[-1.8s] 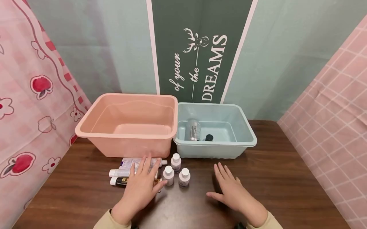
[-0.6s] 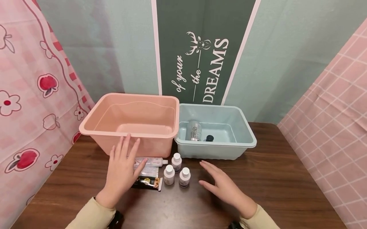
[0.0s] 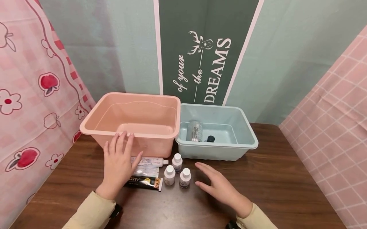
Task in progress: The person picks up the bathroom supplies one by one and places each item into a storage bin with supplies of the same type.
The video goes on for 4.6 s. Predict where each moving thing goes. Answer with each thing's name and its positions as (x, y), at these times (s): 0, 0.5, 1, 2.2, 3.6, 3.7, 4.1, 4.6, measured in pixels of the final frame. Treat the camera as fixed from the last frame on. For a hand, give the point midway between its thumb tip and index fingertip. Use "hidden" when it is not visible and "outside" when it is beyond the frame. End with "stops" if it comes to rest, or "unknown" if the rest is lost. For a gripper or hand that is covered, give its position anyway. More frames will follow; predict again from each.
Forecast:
small white bottle with blue label: (185, 177) (185, 177) (185, 177) (185, 177) (187, 179) (188, 178) (192, 176) (195, 176)
right hand: (199, 175) (196, 176) (193, 177) (189, 177) (189, 178) (190, 178) (195, 175) (198, 175)

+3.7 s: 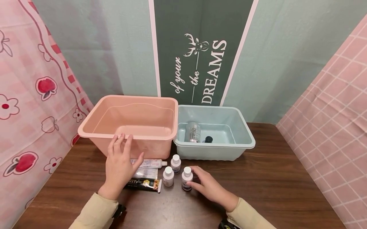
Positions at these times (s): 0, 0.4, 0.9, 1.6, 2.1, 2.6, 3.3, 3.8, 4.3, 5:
small white bottle with blue label: (187, 179) (191, 176) (194, 176) (198, 173) (198, 174) (197, 175) (198, 174) (200, 174) (202, 174) (207, 174)
right hand: (189, 178) (193, 176) (196, 175) (200, 172) (199, 173) (198, 177) (201, 176) (203, 176) (205, 175) (211, 176)

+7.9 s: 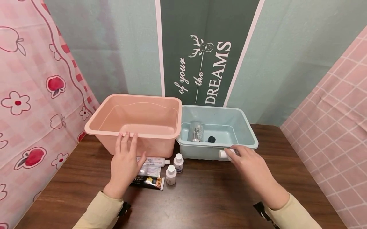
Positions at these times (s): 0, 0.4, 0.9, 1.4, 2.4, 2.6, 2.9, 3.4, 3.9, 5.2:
small white bottle with blue label: (228, 154) (229, 151) (230, 150) (231, 142) (230, 134) (230, 133) (228, 131) (230, 128) (228, 125) (224, 118)
right hand: (234, 156) (235, 154) (235, 153) (235, 145) (235, 138) (234, 137) (234, 135) (234, 131) (232, 129) (229, 120)

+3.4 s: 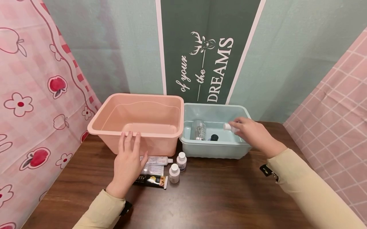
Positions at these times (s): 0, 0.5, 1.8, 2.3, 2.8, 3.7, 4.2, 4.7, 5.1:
small white bottle with blue label: (232, 127) (231, 123) (227, 116) (227, 113) (226, 110) (223, 109) (222, 109) (221, 111) (221, 117)
right hand: (237, 130) (235, 127) (232, 118) (231, 115) (230, 112) (228, 111) (226, 110) (225, 112) (225, 118)

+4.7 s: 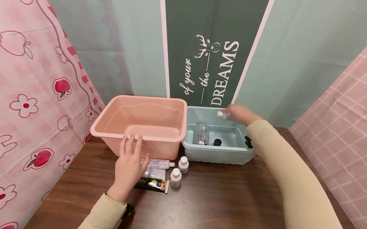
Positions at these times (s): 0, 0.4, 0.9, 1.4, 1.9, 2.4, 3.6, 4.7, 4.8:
small white bottle with blue label: (225, 115) (225, 121) (225, 124) (225, 135) stops
right hand: (229, 116) (229, 122) (230, 125) (230, 128) (232, 122) (235, 116) (242, 135) (241, 145) (241, 145)

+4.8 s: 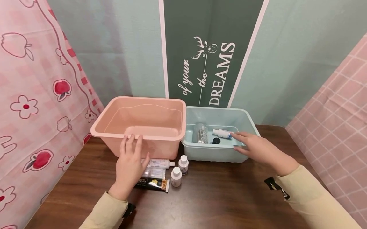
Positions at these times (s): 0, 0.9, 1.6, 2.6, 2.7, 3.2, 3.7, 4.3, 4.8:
right hand: (238, 143) (234, 149) (230, 154) (223, 159) (220, 160) (214, 165) (207, 170) (198, 176) (192, 175)

